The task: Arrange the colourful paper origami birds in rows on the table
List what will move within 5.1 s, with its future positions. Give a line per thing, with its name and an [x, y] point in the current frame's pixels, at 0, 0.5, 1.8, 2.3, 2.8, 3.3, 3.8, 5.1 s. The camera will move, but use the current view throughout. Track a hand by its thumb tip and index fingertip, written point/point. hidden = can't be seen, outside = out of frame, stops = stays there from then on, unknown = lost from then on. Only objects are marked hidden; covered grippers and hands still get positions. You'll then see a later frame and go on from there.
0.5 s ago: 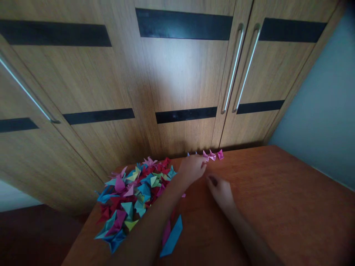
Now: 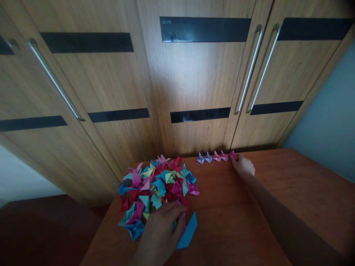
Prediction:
yellow origami bird: [146, 216] [146, 216] [146, 216] [146, 216] [151, 224] [165, 214] [193, 204] [239, 154]
left hand: [181, 214]/[189, 216] [173, 217]/[182, 217] [152, 230]/[159, 225] [152, 229]/[154, 225] [145, 236]/[148, 228] [154, 221]/[155, 214] [185, 202]/[189, 197] [183, 204]/[188, 207]
right hand: [233, 157]/[236, 157] [235, 159]/[234, 155] [192, 214]/[188, 194] [195, 208]/[191, 194] [196, 209]/[191, 195] [194, 211]/[189, 200] [200, 203]/[196, 203] [241, 158]/[245, 159]

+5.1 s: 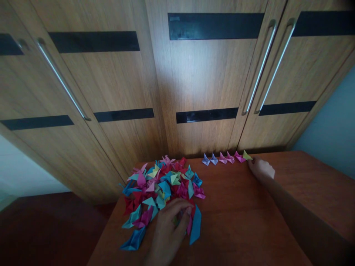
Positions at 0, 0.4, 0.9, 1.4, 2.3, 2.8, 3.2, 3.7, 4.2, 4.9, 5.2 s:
red origami bird: [174, 202] [174, 202] [174, 202] [174, 203] [167, 198] [202, 209] [246, 161] [258, 159] stops
left hand: [190, 208]/[196, 211] [191, 209]/[196, 211] [168, 196]/[171, 192] [167, 203]/[171, 201] [169, 196]/[171, 191] [193, 212]/[194, 206] [209, 221]/[213, 210] [212, 222]/[222, 220] [208, 219]/[217, 215] [175, 199]/[179, 188] [161, 193]/[162, 181]
right hand: [249, 160]/[252, 161] [248, 161]/[252, 163] [256, 171]/[255, 171] [215, 191]/[212, 195] [209, 193]/[207, 196] [209, 209]/[208, 206] [255, 169]/[253, 170] [260, 163]/[264, 165] [257, 160]/[261, 161] [253, 172]/[253, 169] [220, 186]/[217, 183]

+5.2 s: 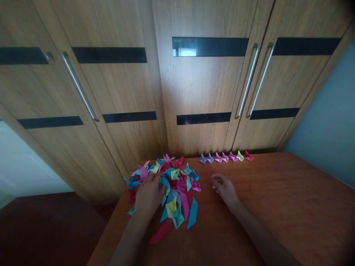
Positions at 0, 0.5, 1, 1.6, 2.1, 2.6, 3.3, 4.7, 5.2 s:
blue origami bird: [165, 184] [165, 184] [172, 191] [171, 185] [199, 195] [205, 189] [258, 157] [256, 155] [256, 155]
left hand: [162, 184]/[163, 174] [163, 184]/[167, 177] [166, 190]/[174, 183] [172, 184]/[175, 182] [192, 198]/[197, 197] [190, 196]/[193, 192] [190, 197]/[195, 196] [171, 190]/[174, 182] [185, 190]/[184, 187]
right hand: [214, 180]/[212, 178] [210, 187]/[207, 186] [210, 187]/[207, 187] [208, 185]/[205, 187] [201, 197]/[201, 199] [213, 188]/[214, 193] [258, 161]/[262, 162] [246, 171]/[246, 171] [218, 181]/[217, 182]

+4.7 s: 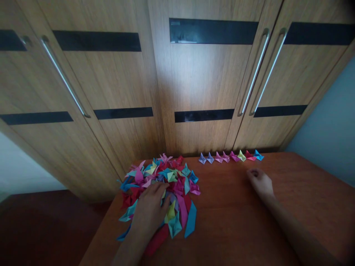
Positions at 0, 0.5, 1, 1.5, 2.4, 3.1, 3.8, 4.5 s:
magenta origami bird: [179, 187] [179, 187] [180, 186] [207, 201] [277, 155] [266, 156] stops
magenta origami bird: [195, 188] [195, 188] [195, 188] [195, 188] [195, 188] [195, 188] [195, 188] [201, 195]
left hand: [167, 195]/[171, 186] [182, 194]/[181, 191] [175, 186]/[180, 183] [198, 200]/[203, 197] [217, 226]/[226, 226] [212, 226]/[221, 226] [186, 201]/[193, 192] [201, 197]/[198, 191]
right hand: [248, 172]/[248, 172] [218, 183]/[217, 184] [218, 183]/[218, 184] [211, 203]/[210, 202] [277, 161]/[280, 162] [266, 159]/[272, 159] unknown

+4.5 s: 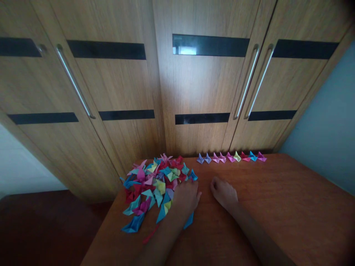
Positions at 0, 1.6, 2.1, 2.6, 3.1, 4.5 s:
magenta origami bird: [199, 192] [201, 189] [256, 161] [264, 162] stops
light green origami bird: [176, 173] [176, 173] [176, 173] [176, 173] [176, 173] [220, 184]
left hand: [199, 193]/[196, 188] [188, 197]/[195, 191] [192, 204]/[200, 201] [192, 205]/[200, 201] [192, 203]/[199, 199] [216, 184]/[215, 182]
right hand: [213, 183]/[213, 187] [208, 187]/[208, 191] [261, 168]/[261, 169] [264, 166]/[268, 167] [262, 164]/[267, 165] [236, 178]/[232, 176]

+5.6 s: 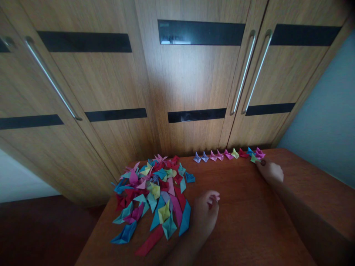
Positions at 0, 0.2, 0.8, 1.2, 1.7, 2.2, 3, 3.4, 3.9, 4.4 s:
red origami bird: [177, 180] [177, 180] [177, 180] [177, 180] [178, 180] [216, 203] [246, 165] [245, 160] stops
left hand: [215, 201]/[220, 196] [215, 201]/[221, 196] [216, 203]/[223, 198] [180, 181]/[180, 176] [174, 181]/[177, 179] [208, 207]/[213, 203] [209, 213]/[216, 209] [211, 218]/[219, 214] stops
right hand: [256, 162]/[261, 163] [255, 161]/[259, 161] [256, 163]/[261, 164] [225, 178]/[226, 181] [224, 181]/[225, 183] [223, 199]/[218, 197] [248, 169]/[249, 169] [247, 164]/[250, 165] [245, 163]/[250, 165] [248, 165]/[252, 167]

